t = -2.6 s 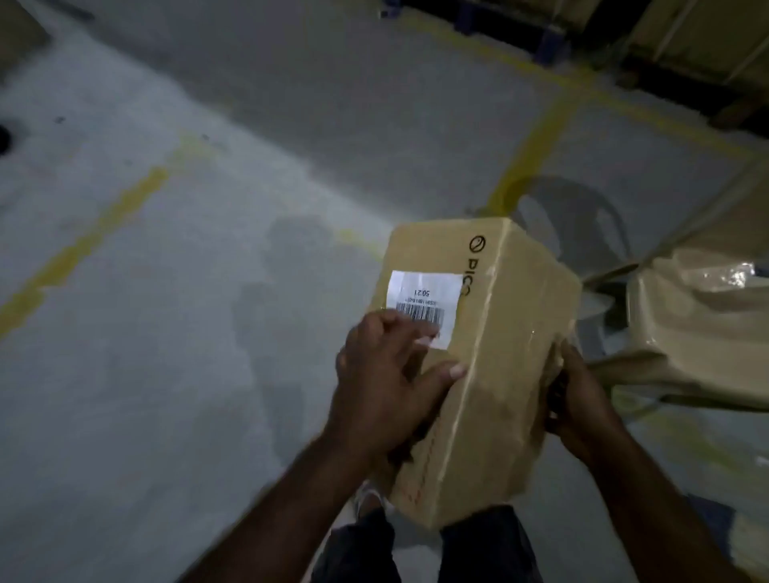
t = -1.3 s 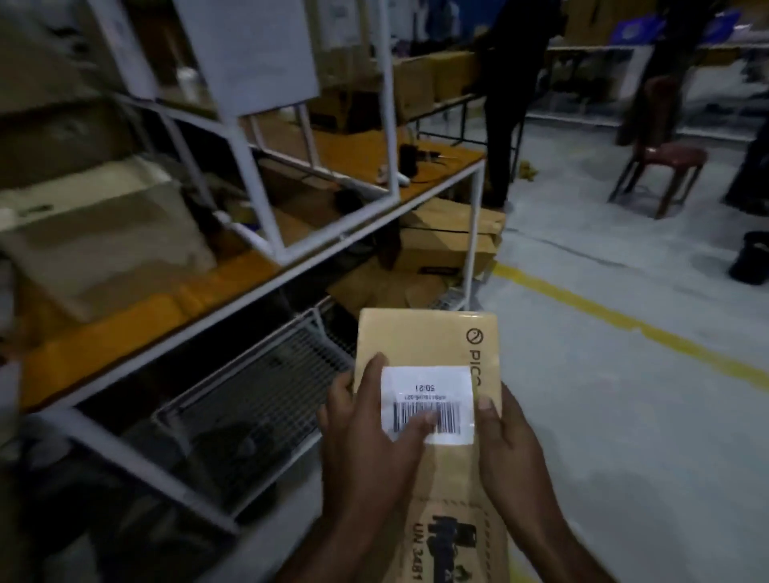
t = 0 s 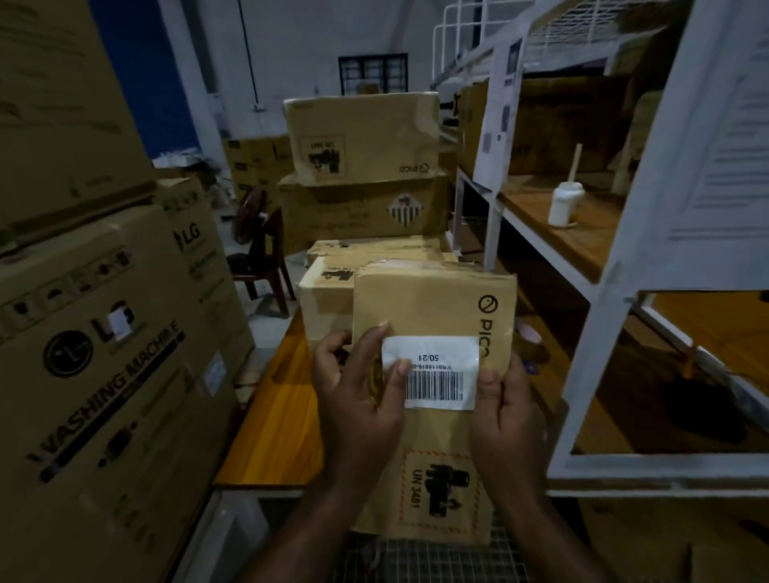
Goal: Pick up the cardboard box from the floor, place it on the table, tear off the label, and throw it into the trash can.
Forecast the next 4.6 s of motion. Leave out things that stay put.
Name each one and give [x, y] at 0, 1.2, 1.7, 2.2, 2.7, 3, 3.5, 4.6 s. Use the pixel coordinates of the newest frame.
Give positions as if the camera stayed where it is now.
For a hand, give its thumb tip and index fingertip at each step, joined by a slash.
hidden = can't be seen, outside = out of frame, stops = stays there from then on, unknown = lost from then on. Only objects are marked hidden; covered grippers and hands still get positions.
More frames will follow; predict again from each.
small PICO cardboard box: [430, 403] [416, 333] [438, 326] [434, 314] stops
white barcode label: [430, 373] [417, 320] [437, 316] [436, 345] [434, 347] [437, 350] [437, 354] [427, 361]
left hand: [399, 360]/[384, 325] [433, 242]/[436, 231] [451, 237]/[451, 229] [431, 305]/[451, 274] [425, 336]/[421, 326] [423, 345]/[420, 339] [420, 349]/[423, 328] [422, 373]/[415, 350]
right hand: [486, 372]/[495, 333] [441, 319]/[450, 286] [460, 294]/[458, 287] [464, 329]/[463, 324] [461, 335]/[463, 336] [464, 344]/[464, 334] [466, 357]/[463, 349] [436, 372]/[434, 363]

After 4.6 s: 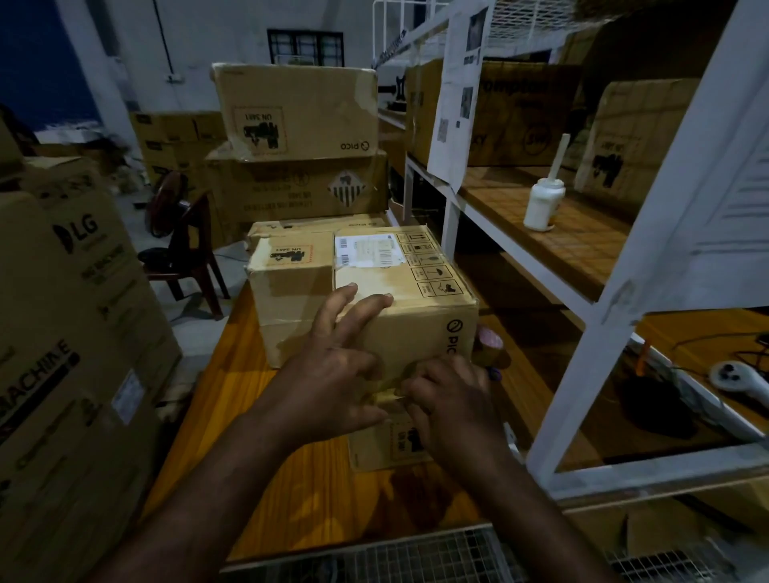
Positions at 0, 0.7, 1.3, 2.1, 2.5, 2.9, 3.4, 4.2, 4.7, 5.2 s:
small PICO cardboard box: [401, 339] [404, 340] [410, 341] [413, 381] [375, 392] [354, 385] [352, 374] [355, 363] [341, 381] [357, 391]
white barcode label: [394, 396] [420, 384] [418, 406] [408, 160] [390, 171] [366, 184] [352, 186] [332, 181] [308, 175] [299, 166]
left hand: [391, 417]/[380, 387] [395, 410]/[392, 400] [389, 413]/[385, 408] [362, 182]/[369, 185] [354, 175]/[353, 185] [331, 186]/[331, 189] [319, 189]/[320, 196] [303, 190]/[299, 202] [271, 189]/[274, 199] [264, 185]/[266, 192]
right hand: [405, 409]/[403, 398] [443, 383]/[445, 368] [445, 417]/[452, 415] [463, 311]/[482, 279] [366, 332]/[404, 266] [323, 362]/[371, 283] [302, 333]/[315, 275] [296, 399]/[307, 343] [257, 335]/[295, 248] [292, 346]/[334, 259]

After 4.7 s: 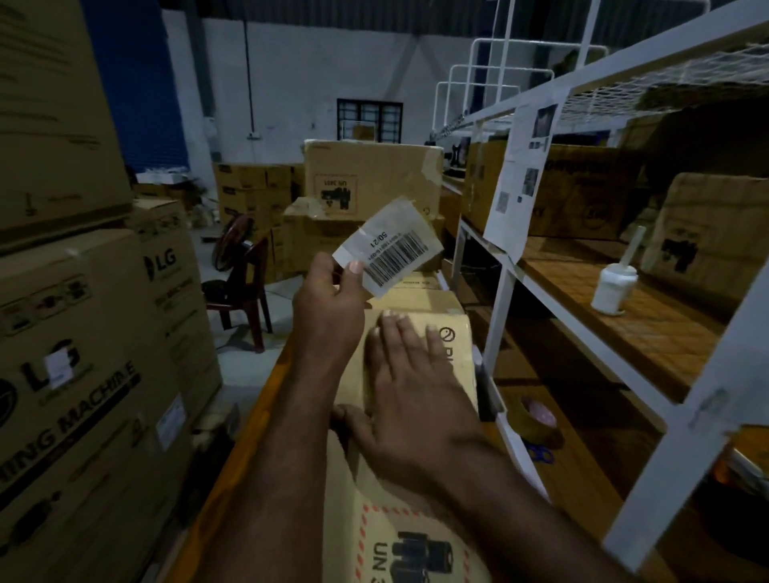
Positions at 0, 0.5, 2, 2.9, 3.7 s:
small PICO cardboard box: [402, 451] [417, 464] [380, 409] [380, 409] hidden
white barcode label: [388, 248] [382, 240] [312, 342] outside outside
left hand: [355, 258]/[355, 267] [349, 254]/[349, 260] [281, 355]/[282, 368] outside outside
right hand: [333, 396]/[372, 314] [363, 412]/[406, 328] [352, 356]/[377, 320] outside outside

